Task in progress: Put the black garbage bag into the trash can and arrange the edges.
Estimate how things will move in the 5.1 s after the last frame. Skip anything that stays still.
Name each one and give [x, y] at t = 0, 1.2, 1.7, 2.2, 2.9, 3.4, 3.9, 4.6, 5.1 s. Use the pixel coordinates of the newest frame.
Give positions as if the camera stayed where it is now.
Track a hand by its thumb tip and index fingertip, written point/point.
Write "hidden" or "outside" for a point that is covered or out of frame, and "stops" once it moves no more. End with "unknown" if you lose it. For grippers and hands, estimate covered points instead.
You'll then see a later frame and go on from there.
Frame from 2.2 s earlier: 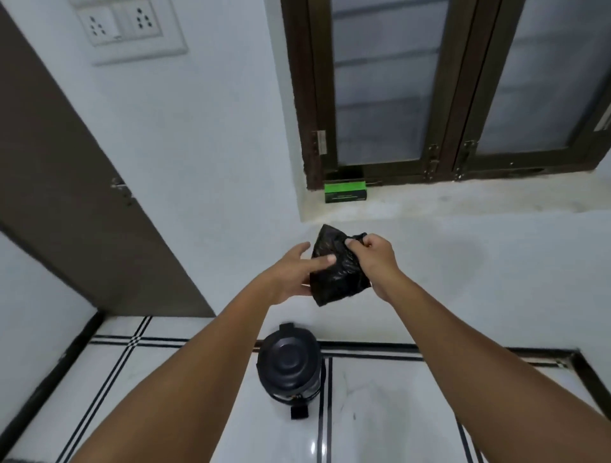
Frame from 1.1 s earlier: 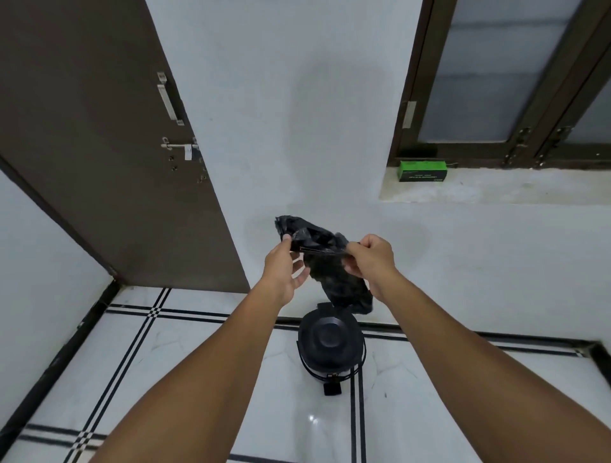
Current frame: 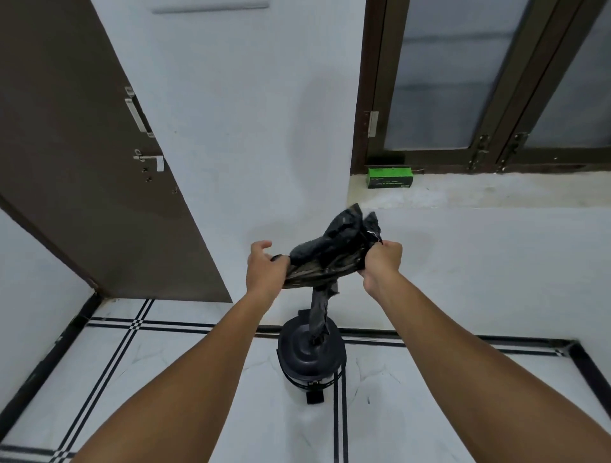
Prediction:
black garbage bag: [329, 256] [305, 303] [303, 306] [307, 334] [300, 346] [299, 343] [305, 370] [305, 358] [309, 365]
left hand: [281, 257]/[271, 244] [264, 283]/[247, 274] [264, 285]/[273, 271] [291, 317]/[292, 303] [283, 336]/[284, 329] [279, 331]/[282, 332] [288, 372]/[290, 376] [286, 367]/[284, 341] [288, 379]/[282, 353]
right hand: [373, 253]/[369, 248] [353, 270]/[340, 276] [334, 282]/[357, 255] [332, 322]/[331, 323] [324, 320]/[320, 323] [320, 315]/[317, 320] [318, 340]/[314, 342] [319, 350]/[325, 342] [342, 368]/[343, 363]

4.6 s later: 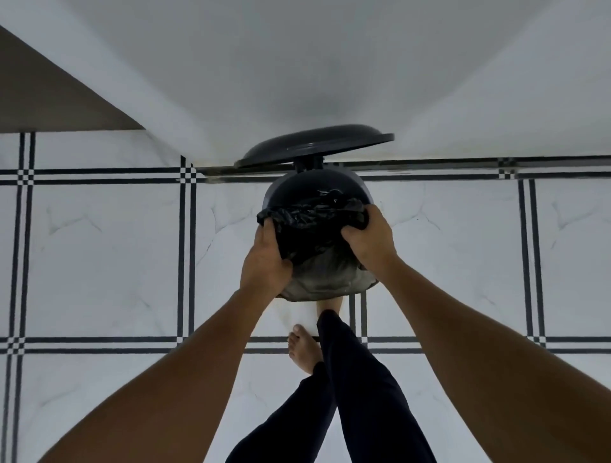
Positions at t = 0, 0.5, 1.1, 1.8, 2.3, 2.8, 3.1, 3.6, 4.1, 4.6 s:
black garbage bag: [317, 244] [321, 243] [320, 259] [314, 235] [316, 222] [318, 219] [316, 219] [318, 217] [317, 216] [311, 217]
left hand: [283, 261]/[270, 214] [287, 266]/[271, 227] [271, 292]/[262, 256] [255, 230]/[246, 221] [253, 210]/[262, 210] [262, 192]/[262, 192] [255, 204]/[258, 207] [316, 220]/[315, 211] [318, 229]/[312, 211] [330, 243]/[311, 219]
right hand: [345, 229]/[354, 211] [380, 244]/[379, 233] [385, 259]/[382, 252] [381, 219]/[382, 208] [378, 182]/[377, 173] [346, 171]/[346, 169] [358, 169]/[357, 172] [329, 210]/[336, 185] [345, 200]/[349, 178] [343, 199]/[349, 177]

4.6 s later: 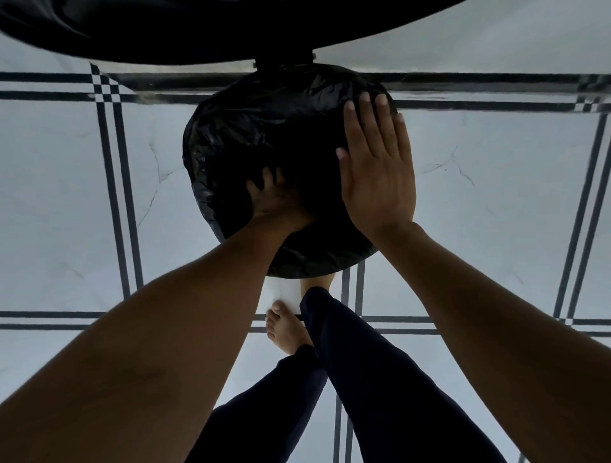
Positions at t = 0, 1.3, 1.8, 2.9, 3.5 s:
left hand: [321, 209]/[294, 168] [330, 192]/[313, 160] [294, 284]/[283, 273] [323, 190]/[306, 165] [264, 183]/[273, 193]
right hand: [348, 142]/[360, 100] [344, 143]/[364, 99] [345, 143]/[364, 96] [341, 149]/[360, 104] [363, 119]/[381, 99]

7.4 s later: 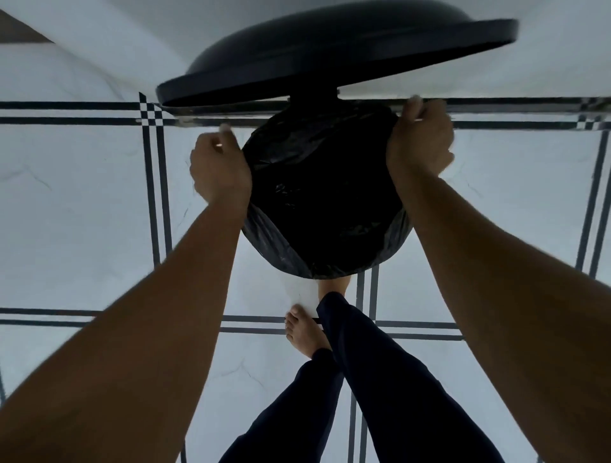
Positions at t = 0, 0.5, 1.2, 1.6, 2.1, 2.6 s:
black garbage bag: [323, 189] [323, 191] [332, 260] [332, 260] [332, 260] hidden
round black trash can lid: [336, 52] [336, 52] [336, 52] [336, 52] [334, 148] [329, 182]
left hand: [223, 126]/[232, 145] [242, 215]/[257, 211] [289, 190]/[285, 165] outside [309, 178]/[299, 137] [321, 238]/[312, 199]
right hand: [424, 99]/[414, 115] [437, 161]/[404, 172] [377, 190]/[384, 160] outside [374, 182]/[378, 138] [341, 239]/[350, 204]

